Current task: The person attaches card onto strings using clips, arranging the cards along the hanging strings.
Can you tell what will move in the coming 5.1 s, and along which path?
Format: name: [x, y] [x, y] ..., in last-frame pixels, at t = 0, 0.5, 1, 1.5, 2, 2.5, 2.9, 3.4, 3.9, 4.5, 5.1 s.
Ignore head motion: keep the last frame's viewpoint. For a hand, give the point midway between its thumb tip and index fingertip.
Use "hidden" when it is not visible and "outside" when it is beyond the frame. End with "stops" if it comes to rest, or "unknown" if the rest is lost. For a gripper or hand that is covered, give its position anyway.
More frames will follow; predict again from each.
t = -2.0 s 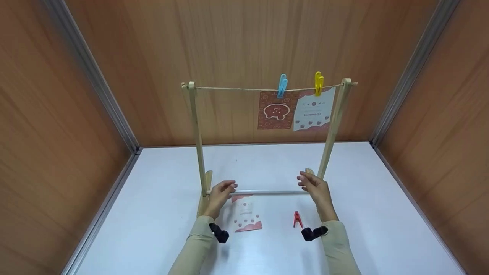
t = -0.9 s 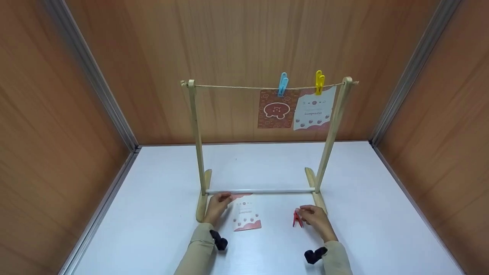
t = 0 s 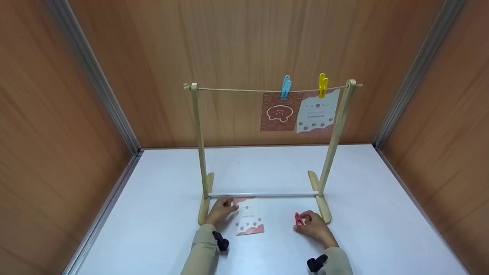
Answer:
red clothespin: [298, 219] [296, 218] [296, 218] [296, 218] [296, 218] [296, 218] [296, 218] [295, 219] [295, 216] [293, 210] [290, 208]
right hand: [294, 224] [294, 223] [294, 223] [294, 223] [295, 224] [295, 224] [295, 224] [296, 224] [294, 221] [292, 211] [289, 203]

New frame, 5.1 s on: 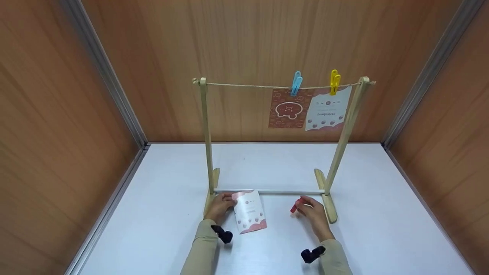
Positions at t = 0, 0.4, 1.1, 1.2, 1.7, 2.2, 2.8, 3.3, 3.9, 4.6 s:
white and pink card: [249, 212] [246, 209] [243, 182] [243, 178] [242, 161] [243, 147] [244, 133] [244, 124] [244, 112] [245, 109]
red clothespin: [296, 205] [293, 202] [283, 187] [282, 184] [277, 171] [273, 156] [270, 134] [267, 117] [264, 96] [261, 84]
left hand: [232, 199] [231, 194] [226, 168] [226, 165] [225, 148] [225, 135] [225, 119] [225, 109] [224, 97] [225, 93]
right hand: [295, 200] [291, 196] [280, 182] [279, 179] [274, 166] [271, 151] [269, 127] [267, 110] [265, 91] [262, 78]

